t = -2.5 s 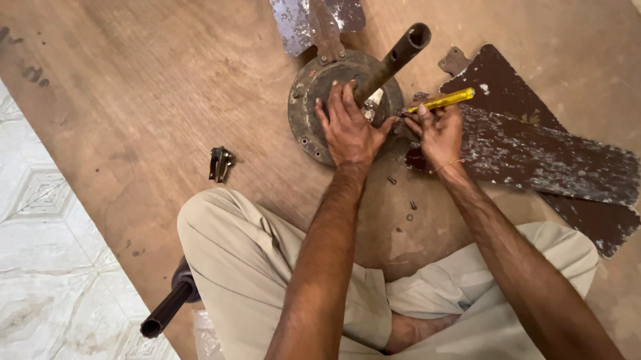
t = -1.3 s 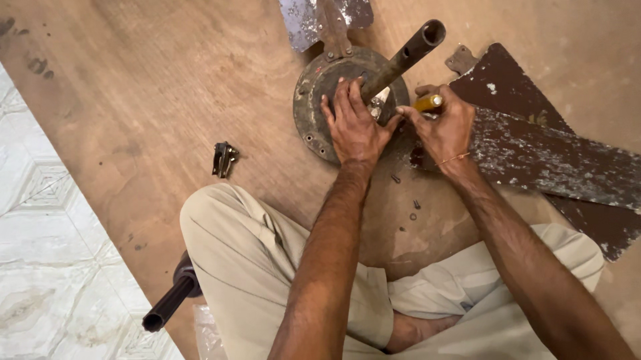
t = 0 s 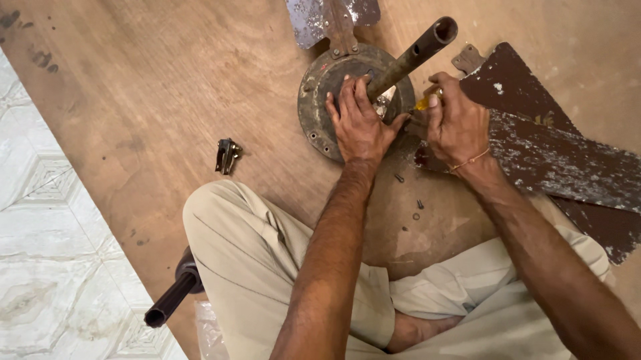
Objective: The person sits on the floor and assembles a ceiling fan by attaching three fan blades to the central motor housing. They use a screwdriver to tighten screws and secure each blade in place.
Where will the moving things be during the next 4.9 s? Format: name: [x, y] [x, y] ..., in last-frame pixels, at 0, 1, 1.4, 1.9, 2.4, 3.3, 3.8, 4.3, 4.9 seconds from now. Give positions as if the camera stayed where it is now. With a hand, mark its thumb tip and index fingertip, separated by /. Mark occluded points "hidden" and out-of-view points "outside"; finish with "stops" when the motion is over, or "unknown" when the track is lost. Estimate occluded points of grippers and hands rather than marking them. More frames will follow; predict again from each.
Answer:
yellow screwdriver: [427, 101] [429, 103] [423, 107] [426, 107] [423, 104] [418, 105] [419, 107] [420, 108] [468, 111]
right hand: [435, 90]/[437, 80] [440, 102]/[439, 83] [430, 102]/[436, 88] [442, 107]/[436, 90] [428, 100]/[433, 92] [440, 101]/[435, 91] [425, 110]/[448, 109] [429, 102]/[443, 102] [489, 99]/[476, 102]

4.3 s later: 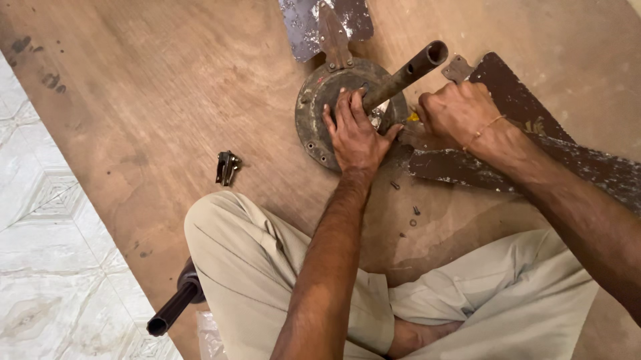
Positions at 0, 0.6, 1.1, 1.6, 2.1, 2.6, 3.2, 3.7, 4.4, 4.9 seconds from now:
yellow screwdriver: [415, 117] [461, 119] [440, 131] [438, 132] [431, 128] [422, 129] [416, 133] [410, 136] [418, 133] [420, 130]
right hand: [423, 111]/[436, 111] [481, 107]/[469, 110] [458, 122]/[448, 124] [456, 123]/[447, 124] [432, 123]/[431, 120] [409, 130]/[425, 108] [428, 134]/[418, 107] [419, 142]/[424, 126] [429, 135]/[423, 113] [438, 132]/[434, 114]

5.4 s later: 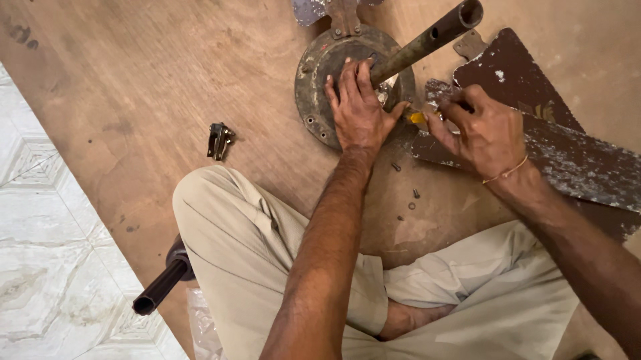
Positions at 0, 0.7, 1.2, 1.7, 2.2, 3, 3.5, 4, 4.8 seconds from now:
yellow screwdriver: [419, 118] [426, 110] [426, 112] [423, 114] [415, 112] [427, 107] [421, 163] [412, 157] [411, 153]
round fan motor housing with downrod: [355, 87] [355, 86] [355, 86] [354, 86] [354, 87] [352, 87] [355, 89] [361, 91] [380, 89]
paint-flecked brown fan blade: [337, 8] [337, 8] [337, 8] [337, 8] [337, 8] [337, 8] [337, 8] outside outside
paint-flecked brown fan blade: [546, 153] [546, 153] [546, 153] [546, 153] [546, 153] [546, 153] [574, 164] [618, 163] [583, 68]
left hand: [403, 105]/[366, 60] [403, 103]/[366, 59] [403, 104]/[367, 58] [403, 104]/[367, 58] [402, 103]/[366, 59] [401, 102]/[364, 59] [396, 88]/[362, 51] [388, 100]/[364, 50] [402, 96]/[374, 54]
right hand: [431, 116]/[443, 104] [431, 115]/[439, 94] [434, 114]/[446, 100] [434, 114]/[451, 108] [425, 101]/[446, 105] [446, 90]/[455, 101] [441, 172]/[438, 165] [422, 164]/[424, 154] [492, 96]/[484, 98]

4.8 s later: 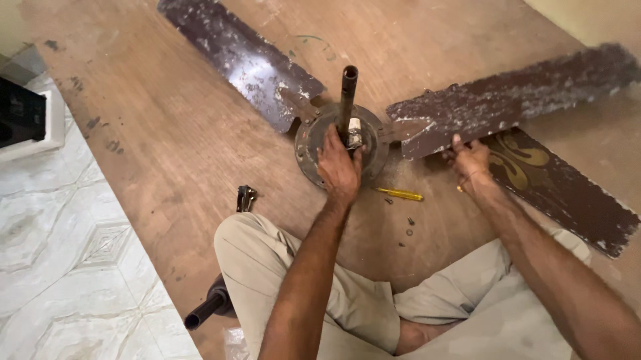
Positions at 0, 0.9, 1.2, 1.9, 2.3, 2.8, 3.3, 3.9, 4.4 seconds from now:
paint-flecked brown fan blade: [238, 60] [212, 135] [207, 148] [201, 186] [201, 196] [194, 201] [198, 205] [214, 192] [214, 192]
paint-flecked brown fan blade: [511, 100] [405, 44] [379, 44] [341, 49] [317, 53] [304, 58] [314, 59] [303, 71] [303, 71]
brown fan blade with gold motif: [551, 183] [551, 183] [551, 183] [551, 183] [551, 183] [499, 152] [507, 172] [494, 177] [490, 179]
left hand: [361, 148]/[330, 124] [362, 134]/[331, 126] [356, 134]/[328, 122] [350, 128]/[326, 125] [347, 129]/[325, 128] [350, 132]/[326, 131] [349, 136]/[327, 131] [349, 130]/[328, 129] [380, 138]/[326, 126]
right hand: [455, 135]/[452, 139] [407, 91]/[412, 80] [385, 107]/[387, 104] [375, 129]/[379, 122] [373, 122]/[371, 115] [413, 123]/[421, 110] [461, 174]/[468, 120] [452, 204]/[429, 151] [448, 209]/[429, 160]

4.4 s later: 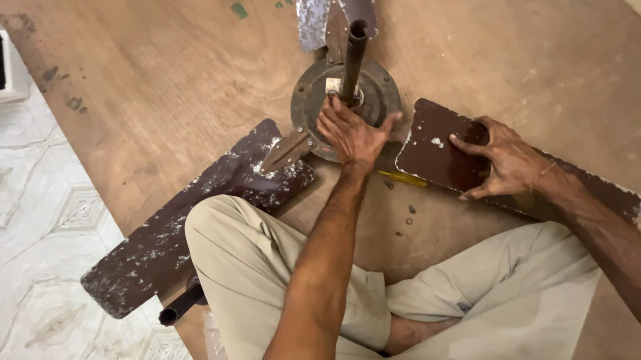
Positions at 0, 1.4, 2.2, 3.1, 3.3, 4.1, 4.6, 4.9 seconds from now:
brown fan blade with gold motif: [521, 172] [514, 162] [518, 166] [512, 165] [512, 164] [512, 167] [508, 164] [505, 163]
small metal screw: [412, 209] [412, 209] [412, 209] [412, 209] [413, 206] [415, 109] [392, 109] [395, 110]
left hand: [397, 113]/[334, 94] [399, 103]/[334, 84] [395, 106]/[334, 83] [394, 106]/[335, 83] [393, 104]/[334, 83] [392, 107]/[332, 85] [385, 106]/[331, 85] [383, 106]/[331, 85]
right hand: [465, 200]/[450, 143] [468, 194]/[451, 134] [473, 195]/[456, 139] [439, 190]/[436, 178] [423, 217]/[410, 197] [420, 109]/[413, 106] [401, 108]/[396, 102] [408, 110]/[398, 104]

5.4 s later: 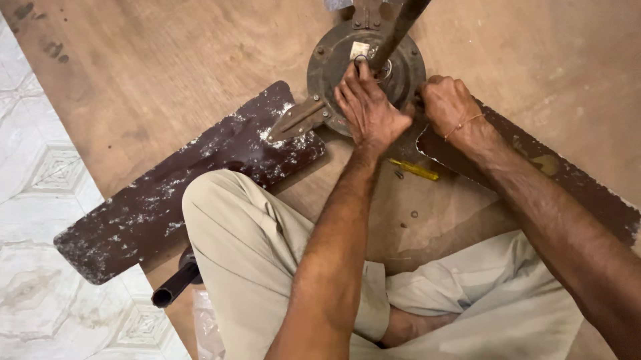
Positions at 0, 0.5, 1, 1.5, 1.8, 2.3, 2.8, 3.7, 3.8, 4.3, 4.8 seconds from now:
brown fan blade with gold motif: [534, 166] [530, 164] [529, 165] [516, 177] [517, 179] [518, 178] [520, 177] [554, 174] [560, 173] stops
left hand: [406, 104]/[360, 60] [403, 107]/[361, 60] [395, 111]/[362, 61] [397, 107]/[363, 57] [407, 99]/[365, 58] [411, 98]/[363, 57] [406, 102]/[364, 57] [406, 109]/[363, 51] [404, 108]/[366, 50] [431, 133]/[403, 123] [441, 146]/[431, 107]
right hand: [436, 101]/[428, 95] [424, 105]/[427, 98] [425, 98]/[432, 98] [425, 97]/[437, 97] [416, 85]/[436, 95] [416, 82]/[439, 98] [428, 93]/[419, 85] [438, 91]/[436, 89] [437, 89]/[437, 87] [437, 86]/[442, 84] [434, 91]/[440, 89]

